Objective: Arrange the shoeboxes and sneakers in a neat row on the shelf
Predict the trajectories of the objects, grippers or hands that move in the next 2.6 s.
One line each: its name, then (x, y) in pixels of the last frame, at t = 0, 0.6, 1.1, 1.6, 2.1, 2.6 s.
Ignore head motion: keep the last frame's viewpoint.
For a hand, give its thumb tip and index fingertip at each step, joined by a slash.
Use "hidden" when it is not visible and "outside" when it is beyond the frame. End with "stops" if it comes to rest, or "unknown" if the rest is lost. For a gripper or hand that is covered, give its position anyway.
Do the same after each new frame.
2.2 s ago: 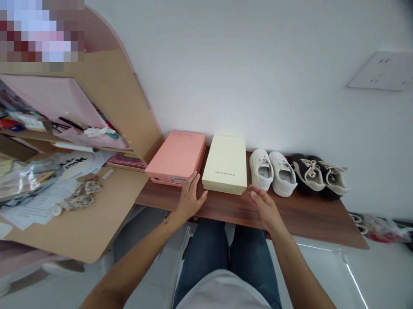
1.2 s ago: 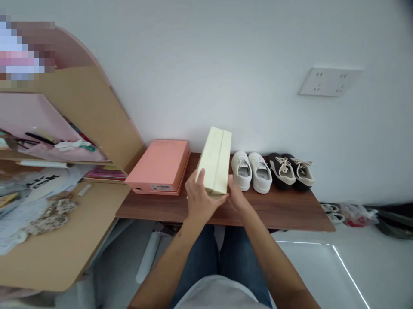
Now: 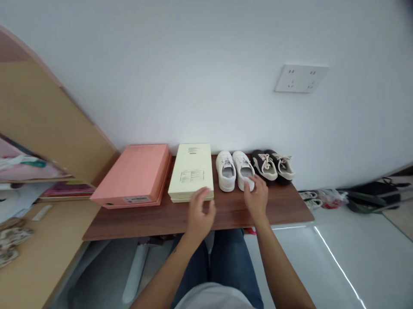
white sneaker: (244, 171) (251, 174) (250, 178) stops
black sneaker with cream stripe: (265, 167) (265, 167) (265, 167) (271, 164) (270, 169) (270, 174)
black sneaker with cream stripe: (281, 167) (281, 167) (281, 167) (291, 161) (283, 165) (283, 166)
left hand: (213, 203)/(210, 188) (228, 174)/(228, 179) (257, 195)/(245, 180) (279, 169)/(280, 172) unknown
right hand: (243, 185)/(246, 178) (260, 184)/(260, 184) (282, 185)/(287, 180) (297, 170)/(297, 171) (292, 174)/(294, 174) unknown

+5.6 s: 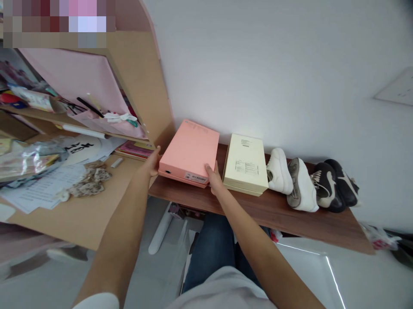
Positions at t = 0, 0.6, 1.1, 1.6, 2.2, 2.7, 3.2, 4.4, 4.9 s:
left hand: (164, 147)/(174, 153) (168, 161)/(178, 159) (175, 160)/(182, 159) (181, 170)/(185, 169) (166, 163)/(168, 161) (171, 159)/(168, 154) (175, 158)/(172, 153) (208, 154)/(199, 138) (226, 161)/(226, 162)
right hand: (206, 164)/(216, 160) (201, 161)/(206, 155) unknown

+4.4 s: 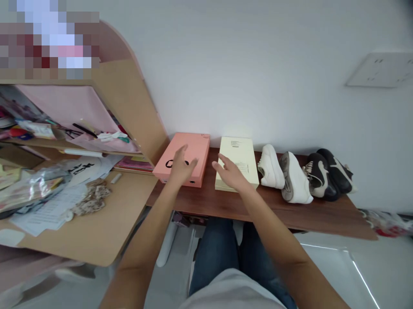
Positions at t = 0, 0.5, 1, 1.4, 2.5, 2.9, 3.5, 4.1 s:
left hand: (195, 159)/(186, 145) (216, 163)/(218, 165) (215, 164)/(223, 169) (217, 163)/(225, 168) (227, 164)/(222, 154) unknown
right hand: (212, 163)/(214, 154) (248, 166)/(252, 160) (247, 167)/(244, 170) (248, 168)/(247, 169) (244, 165)/(242, 158) unknown

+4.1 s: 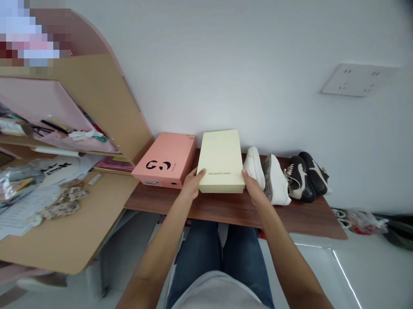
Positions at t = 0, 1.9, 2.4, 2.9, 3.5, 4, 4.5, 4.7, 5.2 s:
white sneaker: (276, 180) (276, 180) (274, 180) (276, 175) (269, 171) stops
left hand: (206, 169)/(204, 167) (230, 170)/(223, 158) unknown
right hand: (241, 173)/(234, 174) (266, 182)/(262, 176) (275, 201)/(280, 193) (277, 196)/(283, 188) (268, 190)/(270, 181) (266, 189)/(266, 180) (266, 190)/(266, 181) (265, 191)/(265, 181) (276, 181)/(276, 176)

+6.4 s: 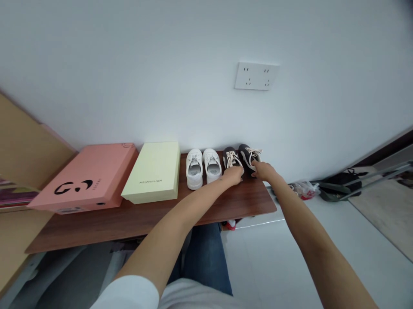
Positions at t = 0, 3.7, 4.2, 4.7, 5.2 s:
pink shoebox: (86, 178) (86, 178) (88, 180) (69, 180) (83, 184)
left hand: (241, 182)/(240, 176) (60, 245)/(65, 241) (34, 207)/(56, 205) (40, 196)/outside (101, 214)/(107, 199)

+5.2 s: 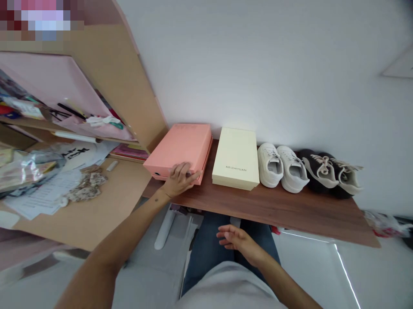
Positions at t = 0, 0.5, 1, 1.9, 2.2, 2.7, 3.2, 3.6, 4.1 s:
white sneaker: (270, 166) (270, 166) (270, 166) (270, 166) (270, 166) (278, 161) (278, 164) stops
white sneaker: (292, 169) (292, 169) (292, 169) (292, 169) (292, 169) (300, 168) (302, 176) stops
left hand: (192, 182)/(199, 171) (198, 186)/(206, 174) (222, 172)/(218, 170) (256, 191)/(267, 193) (263, 196)/(275, 190) (283, 169)/(281, 173) (272, 178)/(267, 173) (342, 196)/(340, 178) (340, 180)/(336, 181)
right hand: (226, 233)/(219, 234) (244, 219)/(236, 216) (254, 172)/(255, 165) (283, 217)/(275, 211) (304, 215)/(297, 208) (302, 179)/(302, 180) (311, 197)/(311, 195) (341, 186)/(348, 182) (363, 181)/(360, 182)

